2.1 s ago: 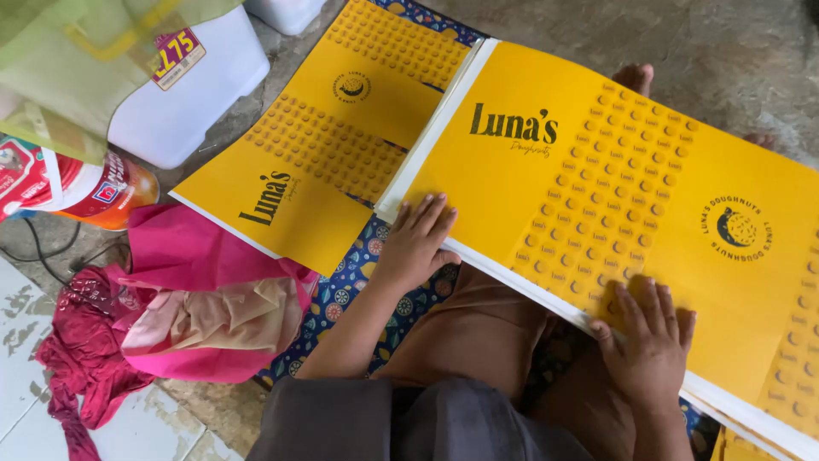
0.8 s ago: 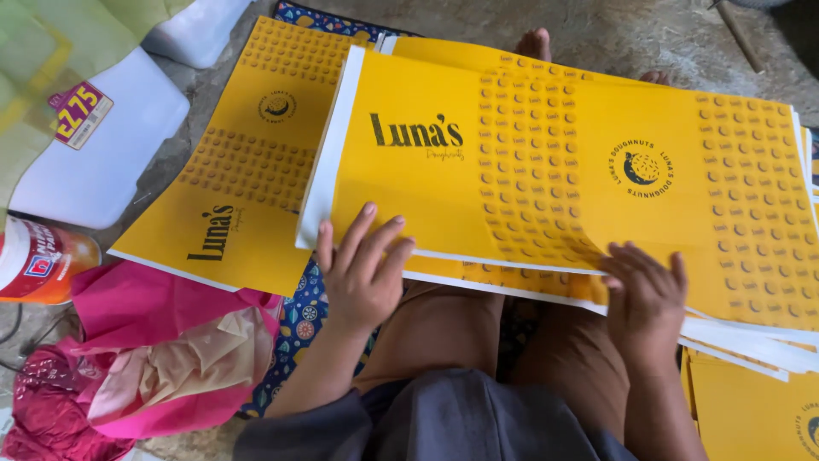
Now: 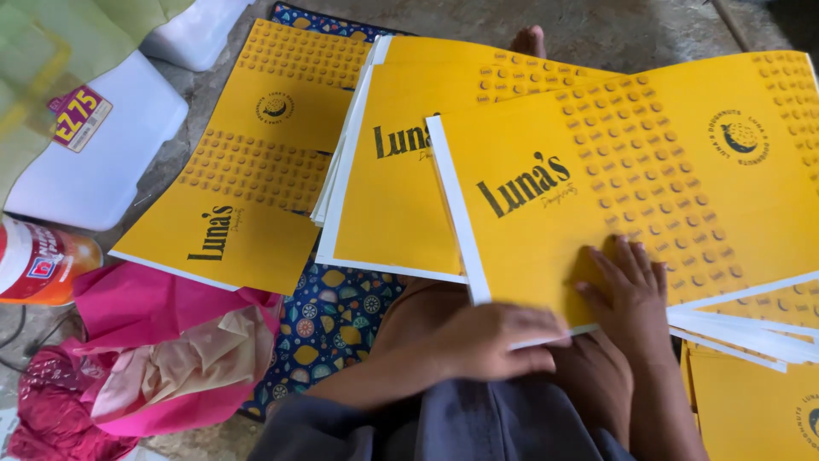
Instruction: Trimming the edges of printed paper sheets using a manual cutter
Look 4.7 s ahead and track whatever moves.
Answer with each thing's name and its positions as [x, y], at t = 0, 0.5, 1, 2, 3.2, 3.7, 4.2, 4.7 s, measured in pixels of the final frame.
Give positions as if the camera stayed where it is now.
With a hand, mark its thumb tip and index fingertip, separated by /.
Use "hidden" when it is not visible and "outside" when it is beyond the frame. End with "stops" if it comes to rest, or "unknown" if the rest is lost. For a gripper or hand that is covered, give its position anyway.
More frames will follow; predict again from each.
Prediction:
yellow printed Luna's box sheet: [665, 179] [667, 199] [652, 187] [682, 189] [696, 200] [696, 198] [697, 199] [700, 206]
white paper edge strip: hidden hidden hidden hidden [479, 220] [475, 228] [458, 235] [475, 231]
left hand: [554, 365]/[570, 341] [451, 187]/[418, 157] [444, 208]/[420, 177] [488, 279]/[467, 237] [492, 295]/[464, 244] [489, 234]/[469, 200] [464, 243]/[465, 229] [492, 249]/[487, 219]
right hand: [581, 287]/[592, 250] [618, 297]/[614, 286] [586, 276]/[597, 238] [583, 248]/[607, 220] [583, 243]/[611, 219] [579, 248]/[609, 221] [580, 245]/[608, 222] [573, 295]/[562, 293]

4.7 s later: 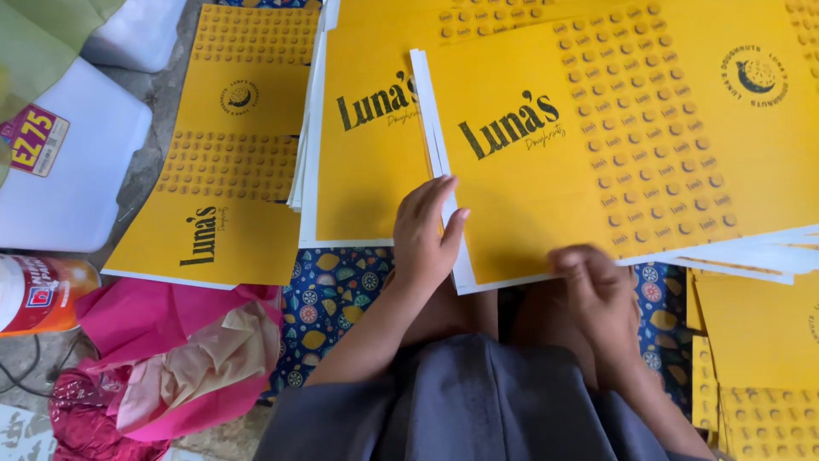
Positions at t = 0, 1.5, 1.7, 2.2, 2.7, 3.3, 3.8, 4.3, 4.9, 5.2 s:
yellow printed Luna's box sheet: [678, 125] [660, 169] [655, 170] [637, 176] [625, 179] [568, 166] [548, 166] [543, 164] [559, 168] [557, 166]
white paper edge strip: [445, 192] [546, 296] [531, 296] [540, 303] [537, 324] [534, 296] [570, 314] [576, 320] [627, 380] [629, 360]
left hand: [466, 208]/[456, 177] [471, 224]/[475, 190] [539, 230]/[551, 197] [530, 211]/[538, 180] [525, 206]/[530, 182] [467, 196]/[473, 166] [591, 228]/[585, 187] [578, 233]/[579, 190] [573, 241]/[573, 199] [568, 243]/[569, 200]
right hand: [559, 242]/[548, 242] [572, 286]/[564, 305] [556, 287]/[548, 306] [573, 293]/[540, 321] [603, 312]/[588, 330] [682, 319]/[669, 330] [664, 327]/[651, 351] [699, 357]/[674, 357] [728, 376]/[716, 392] [795, 391]/[749, 369]

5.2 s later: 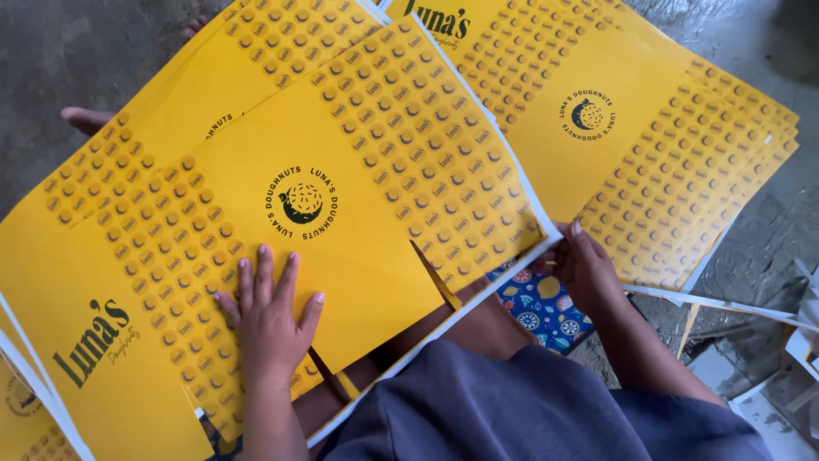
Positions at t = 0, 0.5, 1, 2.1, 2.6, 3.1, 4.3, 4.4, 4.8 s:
yellow printed Luna's box sheet: [246, 256] [246, 252] [244, 253] [246, 237] [243, 235] [244, 237] [248, 247] stops
white paper edge strip: [467, 307] [472, 303] [471, 297] [483, 298] [472, 298] [463, 303] [452, 309] [453, 310] [481, 298]
right hand: [572, 227]/[544, 229] [545, 210]/[543, 215] [517, 164]/[511, 173] [530, 158]/[514, 163] [491, 109]/[490, 118] [473, 102]/[477, 111] [438, 26]/[439, 49] [444, 27]/[446, 46] [485, 57]/[491, 58]

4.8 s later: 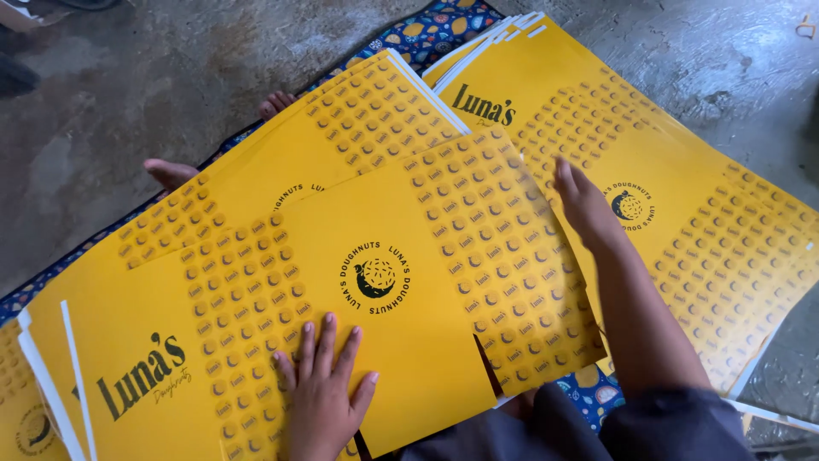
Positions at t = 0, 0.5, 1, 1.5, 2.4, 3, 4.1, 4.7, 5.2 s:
yellow printed Luna's box sheet: [314, 314] [369, 267] [586, 186] [611, 201] hidden hidden hidden hidden hidden
yellow printed Luna's box sheet: [250, 199] [250, 199] [250, 199] [250, 199] [312, 240] [291, 234] [321, 221] [342, 214] [331, 233]
left hand: [374, 377]/[357, 330] [460, 382]/[450, 317] [574, 358]/[591, 311] [534, 374]/[543, 335] outside outside outside outside outside
right hand: [560, 163]/[557, 158] [621, 290]/[609, 294] [729, 346]/[720, 353] [718, 349]/[762, 359] [302, 376]/[262, 357] [290, 395]/[256, 361] [289, 369]/[262, 334] [311, 361]/[291, 321] outside

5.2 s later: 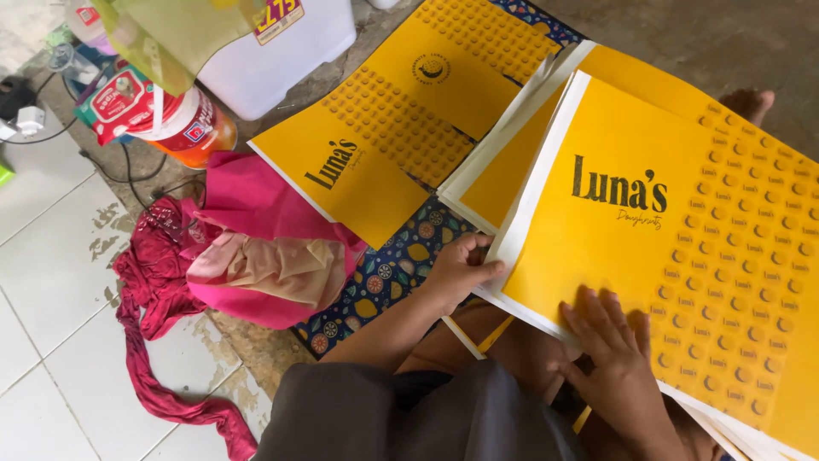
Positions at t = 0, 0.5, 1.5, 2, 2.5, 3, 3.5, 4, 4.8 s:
yellow printed Luna's box sheet: [781, 295] [795, 286] [799, 281] [788, 287] [792, 291] [791, 294] [784, 338] [777, 335] [771, 316]
left hand: [503, 266]/[501, 243] [501, 203]/[499, 185] [484, 223]/[471, 198] [498, 218]/[487, 192] [517, 224]/[505, 196] [508, 182]/[503, 164] [496, 220]/[490, 203] [499, 230]/[498, 210] [503, 171]/[496, 152]
right hand: [555, 365]/[566, 308] [562, 284]/[585, 250] [552, 278]/[576, 241] [555, 287]/[576, 248] [598, 275]/[599, 259] [656, 383]/[638, 368] [635, 391]/[624, 360] [638, 324]/[662, 286] [636, 316]/[658, 282]

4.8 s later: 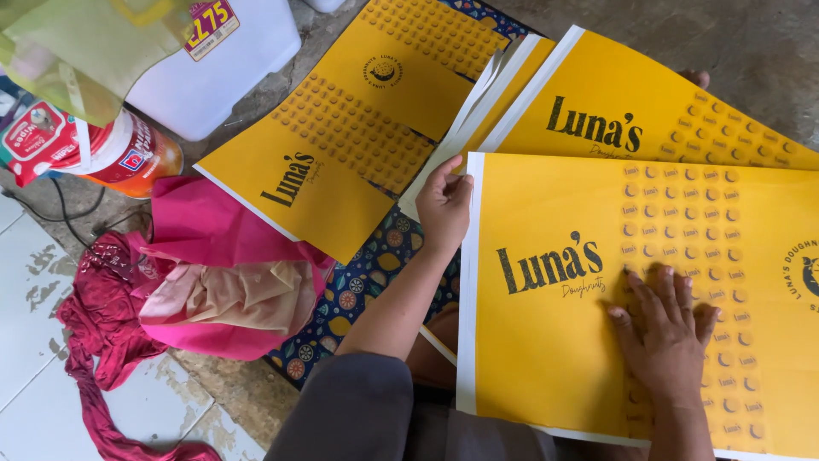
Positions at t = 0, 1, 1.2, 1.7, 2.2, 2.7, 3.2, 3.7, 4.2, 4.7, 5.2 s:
yellow printed Luna's box sheet: [742, 301] [742, 295] [742, 298] [749, 307] [751, 308] [759, 324] [778, 320] [780, 328] [786, 336] [799, 345] [808, 342]
white paper edge strip: [468, 282] [463, 279] [463, 281] [461, 259] [468, 252] [469, 268] [425, 251] [480, 265] [480, 254] [531, 193] [531, 193]
left hand: [468, 178]/[460, 159] [457, 183]/[448, 167] [458, 180]/[446, 160] [444, 160]/[453, 166] [481, 240]/[479, 244] [472, 258]/[469, 251] [465, 263]/[454, 235] [475, 284]/[473, 288] [462, 283]/[452, 259] [556, 256]/[559, 226] [596, 262]/[595, 212]
right hand: [615, 313]/[632, 276] [612, 307]/[626, 273] [612, 307]/[627, 273] [614, 305]/[633, 271] [619, 293]/[635, 261] [618, 296]/[639, 266] [637, 277]/[655, 251] [636, 279]/[657, 253] [646, 278]/[668, 255] [527, 396]/[495, 387] [560, 360]/[542, 364]

